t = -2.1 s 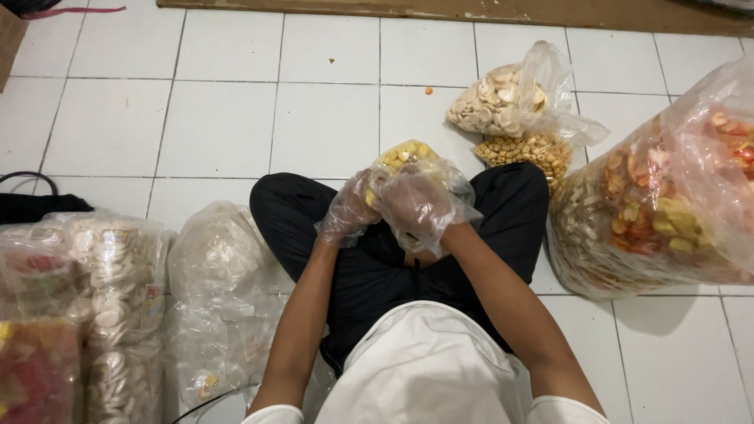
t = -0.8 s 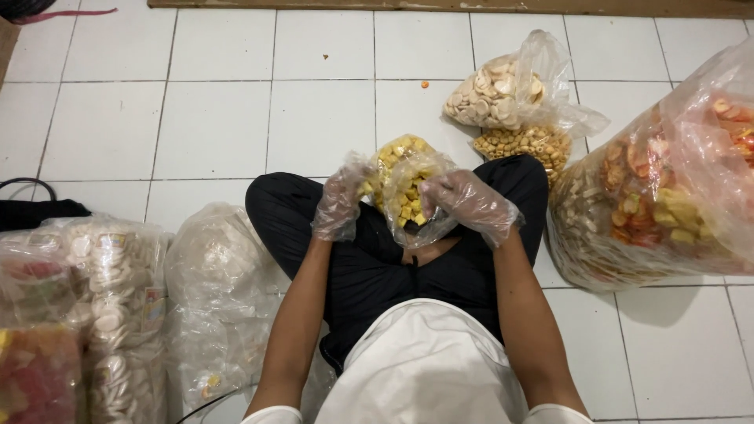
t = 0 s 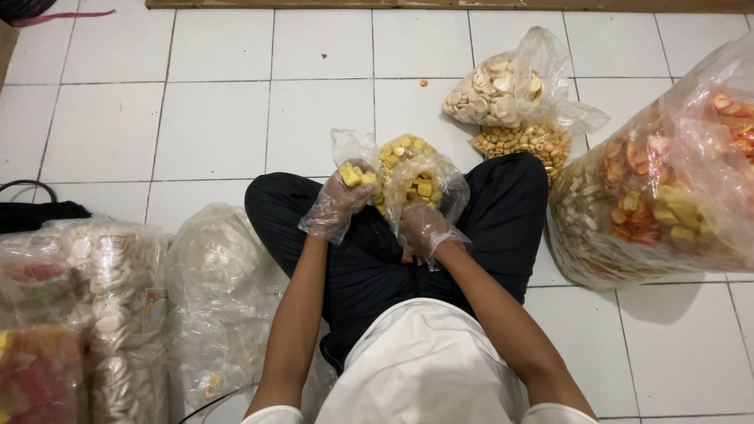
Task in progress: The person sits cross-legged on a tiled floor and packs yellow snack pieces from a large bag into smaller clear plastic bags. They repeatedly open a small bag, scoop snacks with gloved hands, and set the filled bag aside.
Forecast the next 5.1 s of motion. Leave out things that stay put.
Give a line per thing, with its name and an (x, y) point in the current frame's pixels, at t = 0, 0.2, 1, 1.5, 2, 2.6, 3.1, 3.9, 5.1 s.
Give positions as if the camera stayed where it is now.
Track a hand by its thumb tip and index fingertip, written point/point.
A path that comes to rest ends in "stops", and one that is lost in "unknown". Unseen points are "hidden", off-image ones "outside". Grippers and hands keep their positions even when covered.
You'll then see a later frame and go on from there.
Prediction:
small clear bag of yellow snacks: (356, 172) (358, 174) (367, 182) (369, 184) (367, 183) (369, 183) (362, 175) (366, 176) (374, 184)
left hand: (378, 186)/(367, 162) (387, 193)/(371, 162) (401, 204)/(378, 160) (398, 204)/(374, 161) (387, 206)/(372, 163) (397, 206)/(384, 171) (392, 198)/(372, 159) (388, 198)/(370, 161) (396, 210)/(386, 172)
right hand: (405, 229)/(410, 224) (402, 225)/(407, 217) (371, 178)/(376, 157) (373, 185)/(380, 161) (368, 198)/(375, 171) (380, 179)/(380, 170) (410, 187)/(415, 199) (406, 213)/(406, 201) (377, 167)/(386, 143)

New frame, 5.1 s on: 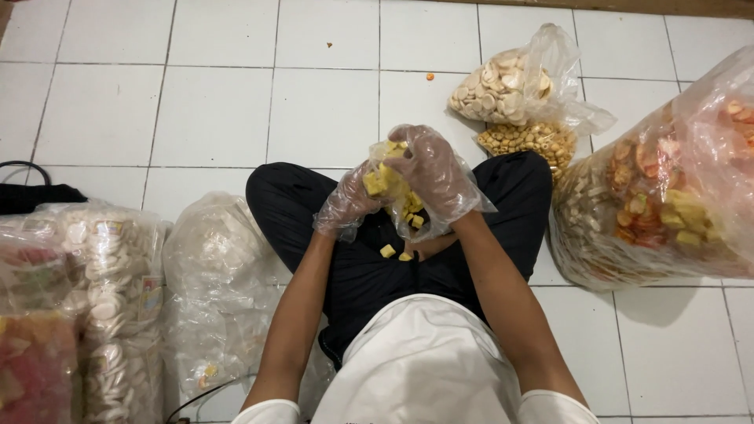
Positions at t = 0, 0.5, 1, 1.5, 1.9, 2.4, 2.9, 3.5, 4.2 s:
yellow snack cube: (388, 251) (388, 251) (390, 247) (404, 231) (402, 155) (387, 155) hidden hidden hidden
yellow snack cube: (405, 256) (403, 251) (399, 246) (396, 240) hidden hidden hidden hidden hidden
right hand: (382, 161)/(393, 136) (396, 254)/(393, 238) (378, 255)/(384, 248) (394, 235)/(387, 225) (385, 162)/(387, 144) (392, 164)/(399, 155) (386, 164)/(390, 159) (370, 173)/(379, 172) (381, 183)/(394, 183)

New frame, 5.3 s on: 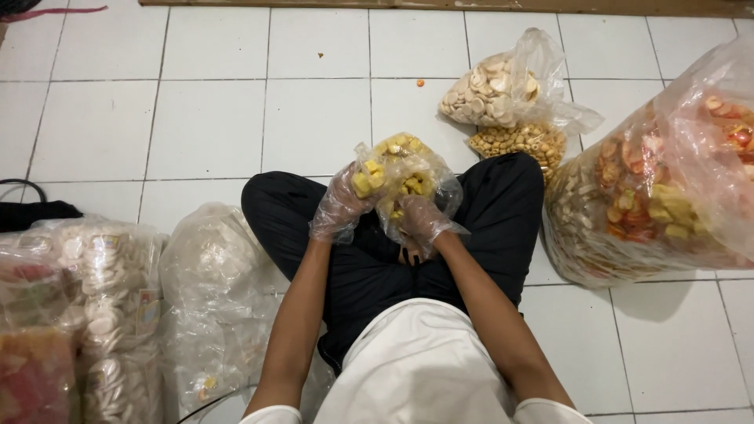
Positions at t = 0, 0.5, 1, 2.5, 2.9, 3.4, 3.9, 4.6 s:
small clear bag of yellow snacks: (368, 177) (369, 177) (371, 184) (590, 135) outside outside (671, 208) (748, 177)
left hand: (385, 191)/(373, 168) (388, 195)/(374, 173) (382, 209)/(364, 175) (608, 148)/(613, 99) outside (672, 207)/(712, 180) (637, 134)/(663, 147) outside
right hand: (395, 216)/(397, 203) (409, 196)/(412, 180) (379, 177)/(382, 166) (592, 104)/(610, 101) (744, 131)/outside outside (675, 174)/(650, 180) outside

